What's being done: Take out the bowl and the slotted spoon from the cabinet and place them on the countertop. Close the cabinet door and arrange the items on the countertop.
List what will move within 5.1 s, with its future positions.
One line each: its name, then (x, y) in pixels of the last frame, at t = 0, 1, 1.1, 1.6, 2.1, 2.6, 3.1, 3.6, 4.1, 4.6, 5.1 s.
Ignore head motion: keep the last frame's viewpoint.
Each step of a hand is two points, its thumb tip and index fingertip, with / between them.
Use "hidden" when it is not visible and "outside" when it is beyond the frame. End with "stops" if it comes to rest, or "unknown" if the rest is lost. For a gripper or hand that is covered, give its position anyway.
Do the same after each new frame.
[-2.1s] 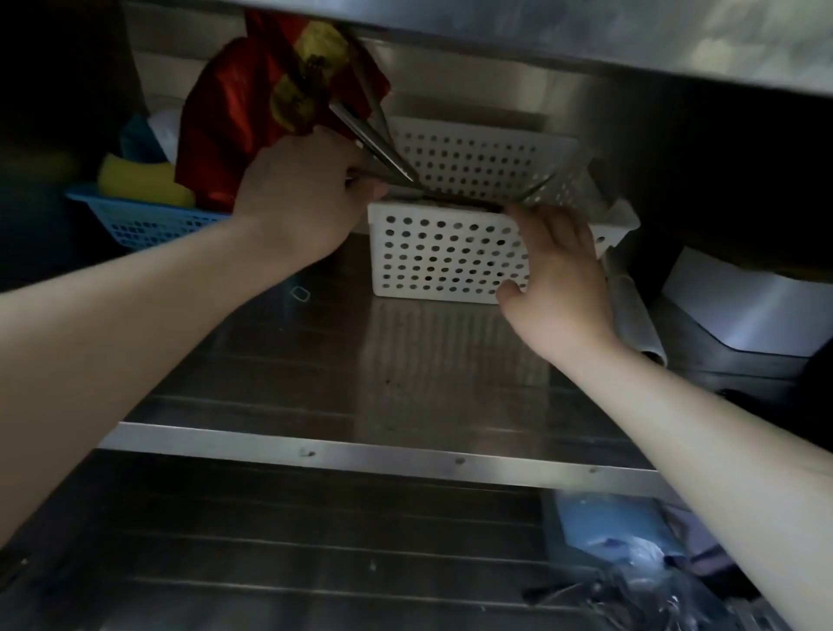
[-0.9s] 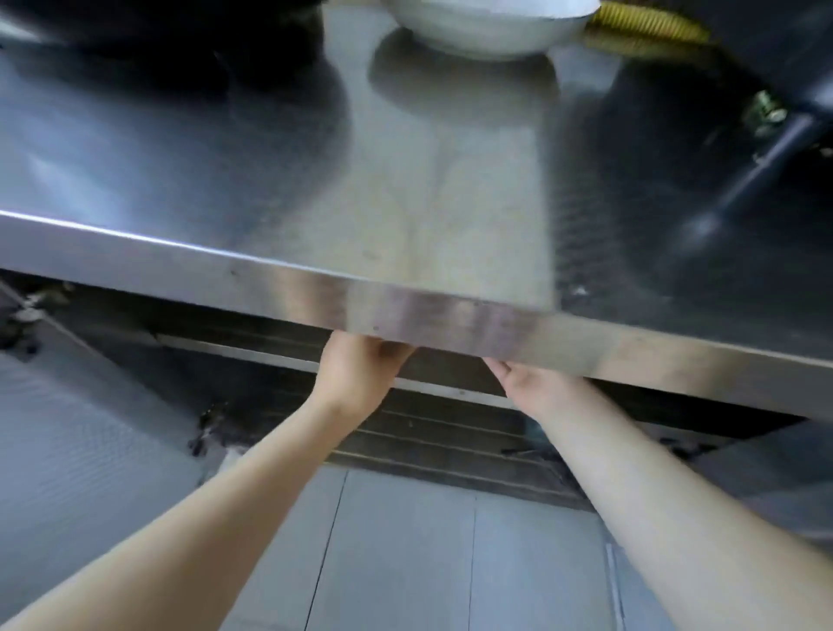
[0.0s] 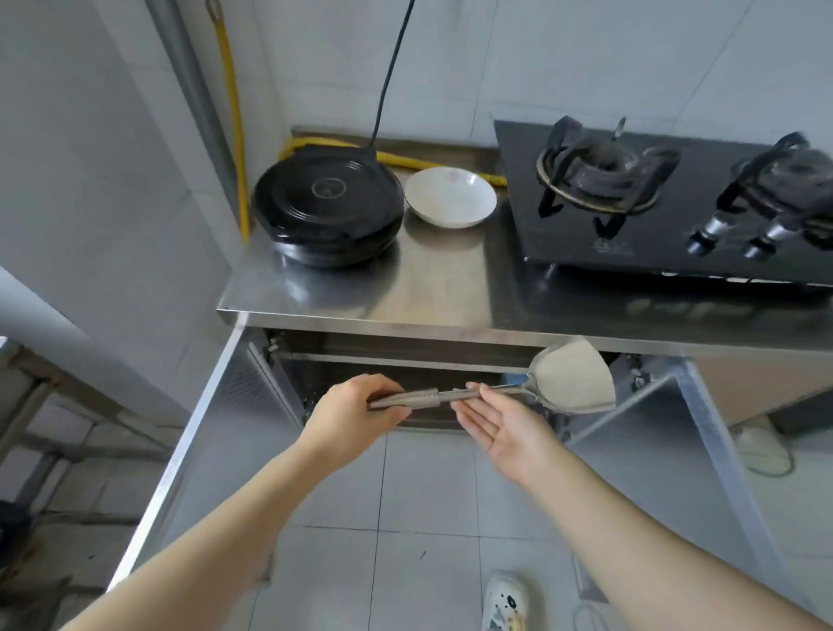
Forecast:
metal spatula: (501, 389) (449, 232) (449, 234) (448, 242) (449, 238) (454, 220) stops
black electric griddle: (328, 204) (328, 204) (328, 204) (328, 204) (328, 204) (333, 221) (340, 235) (338, 235) (340, 236) (340, 243) (339, 258)
black power cord: (392, 68) (392, 68) (392, 68) (392, 68) (392, 68) (392, 68) (392, 68) (457, 46) (397, 15) (363, 116) (363, 116)
left hand: (407, 406)/(406, 396) (457, 241)/(463, 248) (459, 240)/(464, 250) (458, 248)/(461, 260) (446, 249)/(443, 257) (289, 194)/(237, 191) (298, 174)/(283, 201) (321, 148)/(314, 183) (329, 149)/(321, 180) (319, 147)/(305, 191) (307, 166)/(292, 203)
right hand: (475, 387)/(464, 387) (485, 185)/(477, 194) (486, 187)/(478, 195) (492, 179)/(486, 182) (470, 177)/(465, 181) (377, 209)/(403, 203) (388, 171)/(396, 183) (357, 151)/(360, 159) (332, 117)/(331, 122) (353, 159)/(363, 178) (351, 168)/(371, 187)

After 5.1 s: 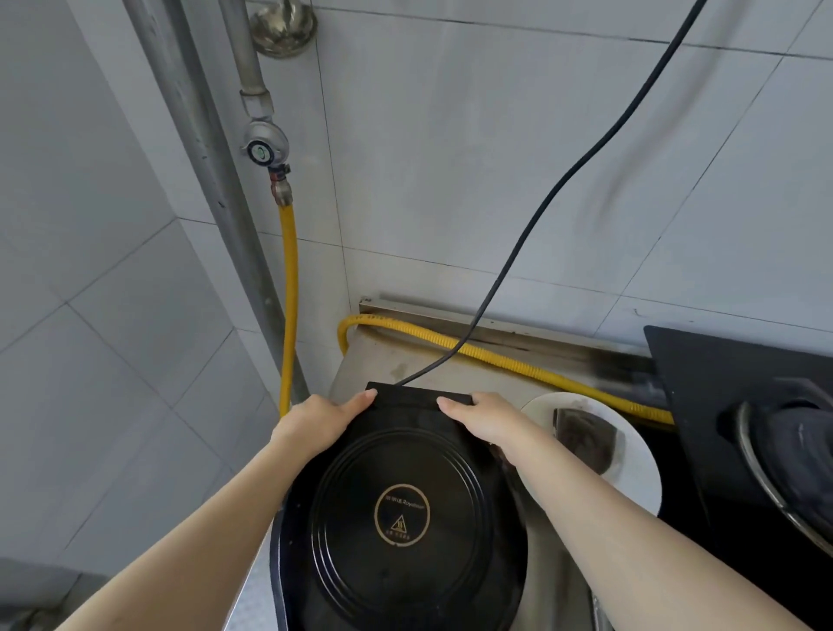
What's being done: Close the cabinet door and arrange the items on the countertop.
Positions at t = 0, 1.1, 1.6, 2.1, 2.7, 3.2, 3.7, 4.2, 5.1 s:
black electric griddle: (401, 520) (401, 538) stops
left hand: (373, 390)/(345, 423) outside outside outside outside outside outside outside outside
right hand: (437, 397)/(458, 404) outside outside outside outside outside outside outside outside

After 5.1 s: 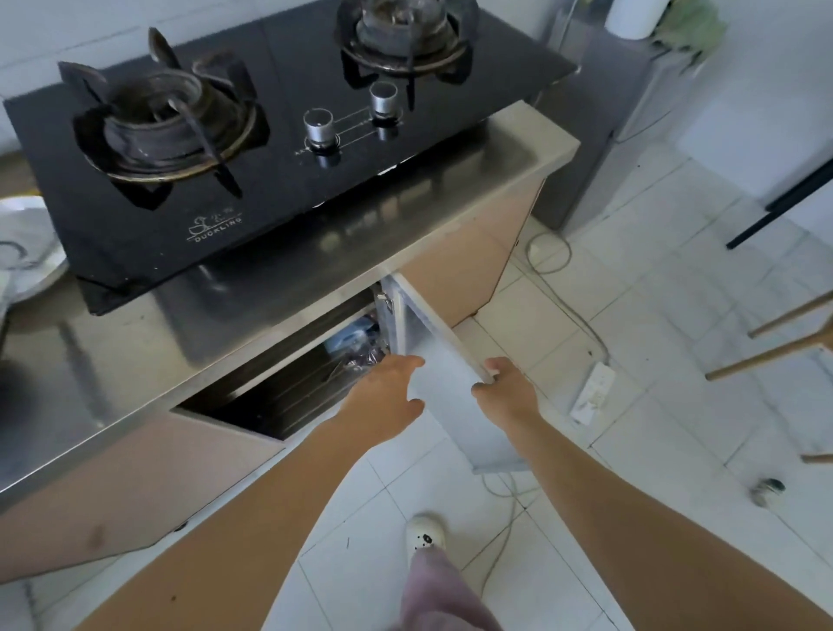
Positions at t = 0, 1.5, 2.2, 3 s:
metal spatula: (10, 273) (10, 273) (10, 273) (33, 278)
pinkish metal cabinet door: (458, 384) (279, 369) (287, 376) (287, 376)
left hand: (424, 397)/(422, 354) (32, 438)/(14, 413) outside outside
right hand: (482, 388)/(484, 363) (199, 331)/(214, 348) (234, 334)/(251, 352) outside/(4, 312)

